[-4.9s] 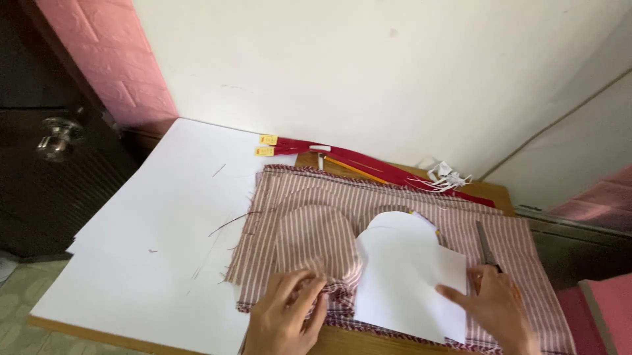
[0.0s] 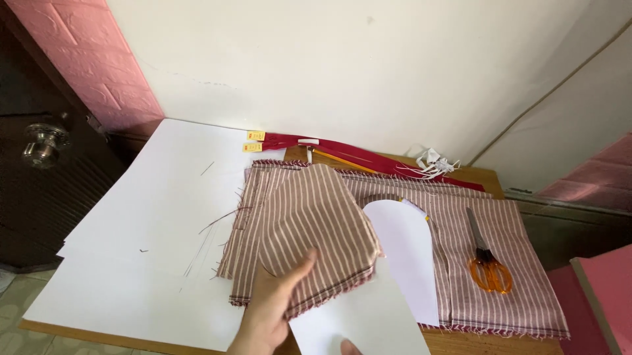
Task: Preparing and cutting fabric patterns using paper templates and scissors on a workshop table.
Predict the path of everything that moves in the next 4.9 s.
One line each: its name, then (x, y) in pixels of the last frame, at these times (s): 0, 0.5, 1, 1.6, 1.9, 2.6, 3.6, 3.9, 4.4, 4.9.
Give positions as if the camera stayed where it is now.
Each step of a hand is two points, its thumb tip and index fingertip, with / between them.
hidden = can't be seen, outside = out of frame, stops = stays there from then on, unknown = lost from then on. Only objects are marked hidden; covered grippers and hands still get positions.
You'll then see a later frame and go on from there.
striped arch-shaped fabric pouch: (316, 237) (299, 228) (335, 246) (314, 238) (322, 227) (349, 221) (373, 209) (353, 213) (358, 205) (369, 189)
left hand: (315, 259)/(289, 247) (312, 258)/(292, 236) (341, 291)/(313, 256) (322, 274)/(296, 259) (327, 267)/(316, 255) (333, 224)/(300, 189) (357, 271)/(327, 212) (310, 198)/(312, 179) (337, 204)/(310, 173) (347, 200)/(325, 152)

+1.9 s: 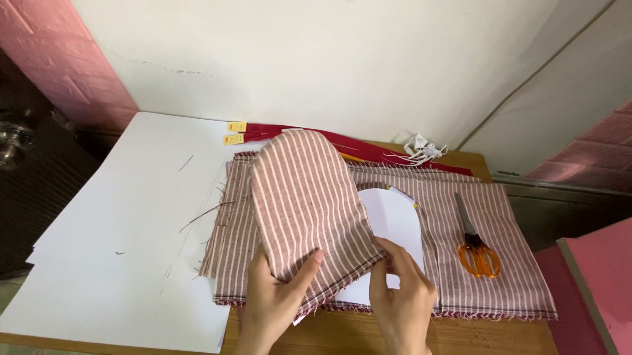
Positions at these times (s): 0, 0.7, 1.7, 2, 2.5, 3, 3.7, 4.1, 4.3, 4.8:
striped arch-shaped fabric pouch: (311, 217) (338, 209) (362, 196) (342, 201) (347, 192) (356, 176) (336, 173) (339, 173) (342, 175) (360, 185)
left hand: (317, 257)/(306, 245) (321, 214)/(286, 178) (347, 260)/(316, 201) (297, 188)/(298, 168) (324, 192)/(296, 161) (333, 187)/(309, 138) (325, 197)/(287, 138) (328, 210)/(282, 144) (330, 212)/(285, 145) (340, 228)/(304, 166)
right hand: (382, 259)/(379, 239) (398, 252)/(403, 233) (383, 260)/(381, 259) (364, 262)/(357, 270) (354, 258)/(342, 271) (355, 284)/(363, 324) (350, 259)/(346, 274) (341, 256)/(330, 268) (342, 255)/(330, 275) (339, 251)/(324, 265)

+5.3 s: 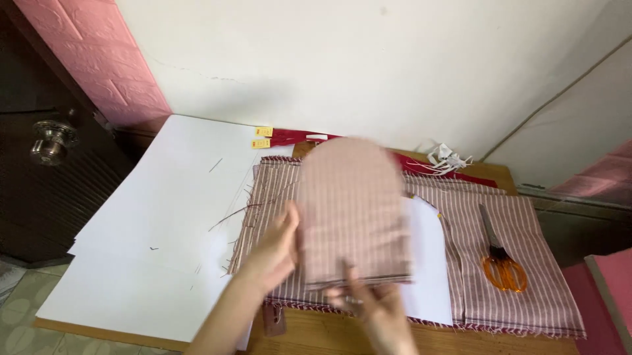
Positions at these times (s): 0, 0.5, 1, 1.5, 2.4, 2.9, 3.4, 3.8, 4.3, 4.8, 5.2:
striped arch-shaped fabric pouch: (353, 215) (261, 201) (297, 200) (287, 193) (291, 200) (280, 222) (177, 210) (177, 209) (177, 209) (177, 209) (188, 214)
red zipper with yellow tag: (288, 140) (288, 140) (288, 140) (288, 140) (288, 140) (288, 140) (288, 140) (288, 140) (288, 140) (288, 140) (369, 149)
left hand: (301, 208)/(325, 206) (242, 186)/(239, 166) (286, 189)/(263, 170) (274, 223)/(253, 192) (260, 247)/(259, 236) (243, 244)/(248, 226) (131, 246)/(137, 219) (179, 220)/(162, 201) unknown
right hand: (351, 271)/(348, 255) (367, 287)/(355, 276) (336, 233)/(349, 209) (332, 238)/(330, 214) (325, 253)/(319, 239) (317, 310)/(309, 271) (320, 282)/(317, 272) (314, 279)/(309, 266) unknown

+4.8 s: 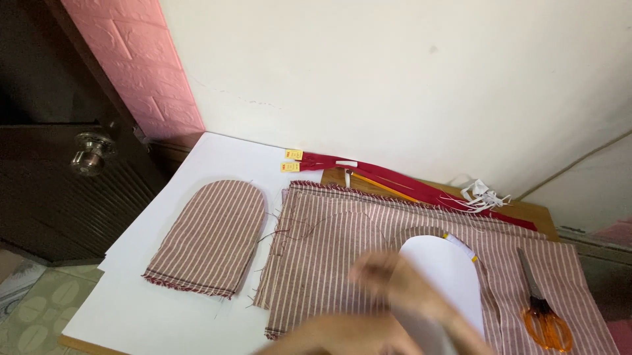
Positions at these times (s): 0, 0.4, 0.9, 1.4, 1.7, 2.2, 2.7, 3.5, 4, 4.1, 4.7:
striped arch-shaped fabric pouch: (209, 239) (217, 238) (210, 232) (371, 222) (401, 219) (395, 221) (392, 218) (385, 217) (386, 214) (387, 210) (381, 203)
red zipper with yellow tag: (399, 184) (404, 183) (414, 135) outside (367, 157) (391, 164) (385, 171) (374, 170) (374, 164) (380, 159) (368, 147)
left hand: outside (207, 224)/(172, 219) (195, 216)/(197, 218) (344, 222)/(350, 216) (363, 213)/(367, 214) (355, 214)/(359, 200) (363, 224)/(347, 186) (336, 205)/(346, 184) (340, 210)/(346, 202) (339, 211)/(345, 203) (329, 202)/(332, 195)
right hand: (354, 278)/(352, 280) (398, 192)/(400, 183) (422, 143)/(420, 138) outside (384, 158)/(368, 141) (388, 173)/(385, 163) (386, 176)/(371, 170) (397, 165)/(378, 164) (398, 163)/(379, 159) (408, 160)/(390, 155) (429, 204)/(432, 183)

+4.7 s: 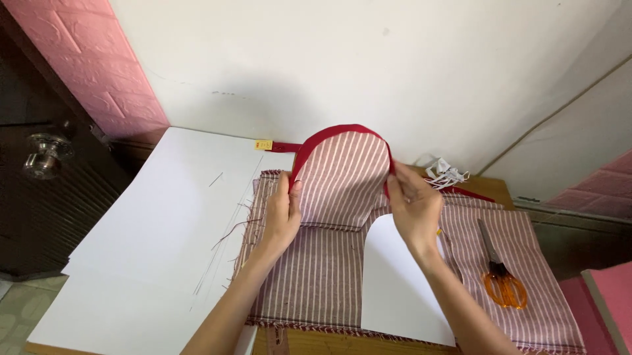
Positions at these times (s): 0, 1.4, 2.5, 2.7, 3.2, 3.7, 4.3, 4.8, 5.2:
striped arch-shaped fabric pouch: (341, 180) (340, 182) (316, 163) (340, 176) (405, 167) (360, 166) (360, 162) (348, 177) (348, 177)
red zipper with yellow tag: (331, 130) (330, 134) (248, 120) (273, 117) (249, 148) (265, 235) (272, 251) (284, 239) (321, 204)
left hand: (298, 187)/(301, 181) (300, 186)/(301, 182) (262, 173)/(270, 164) (283, 178)/(289, 164) (239, 165)/(263, 162) (269, 249)/(274, 230) (290, 266)/(273, 267) (312, 254)/(305, 260) (235, 198)/(228, 212)
right hand: (391, 181)/(392, 161) (371, 205)/(378, 184) (390, 183)/(335, 201) (396, 184)/(333, 199) (406, 195)/(401, 179) (368, 167)/(359, 172) (365, 178)/(361, 166) (337, 305)/(311, 255) (438, 213)/(437, 226)

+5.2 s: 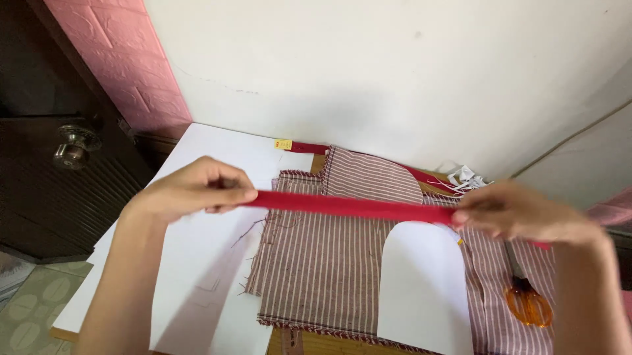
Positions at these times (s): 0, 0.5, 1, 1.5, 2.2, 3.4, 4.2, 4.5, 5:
white arch-shaped paper template: (423, 286) (423, 286) (427, 277) (428, 191) (377, 174) (369, 181) (374, 181) (370, 182) (396, 179)
red zipper with yellow tag: (341, 206) (396, 156) (411, 167) stops
rectangular white paper sheet: (193, 219) (193, 219) (193, 219) (196, 199) (192, 203) (182, 195) (255, 264) (286, 293) (294, 282)
left hand: (257, 197)/(249, 210) (306, 140)/(302, 144) (229, 216)/(208, 207) (191, 238)/(164, 231) (165, 243)/(136, 234) (97, 200)/(86, 198) unknown
right hand: (460, 222)/(458, 235) (482, 174)/(491, 177) (452, 266)/(473, 268) (471, 202)/(460, 178) (401, 200)/(390, 196) (357, 205)/(351, 198) (397, 205)/(400, 194) (399, 195)/(421, 206) (432, 182)/(444, 179)

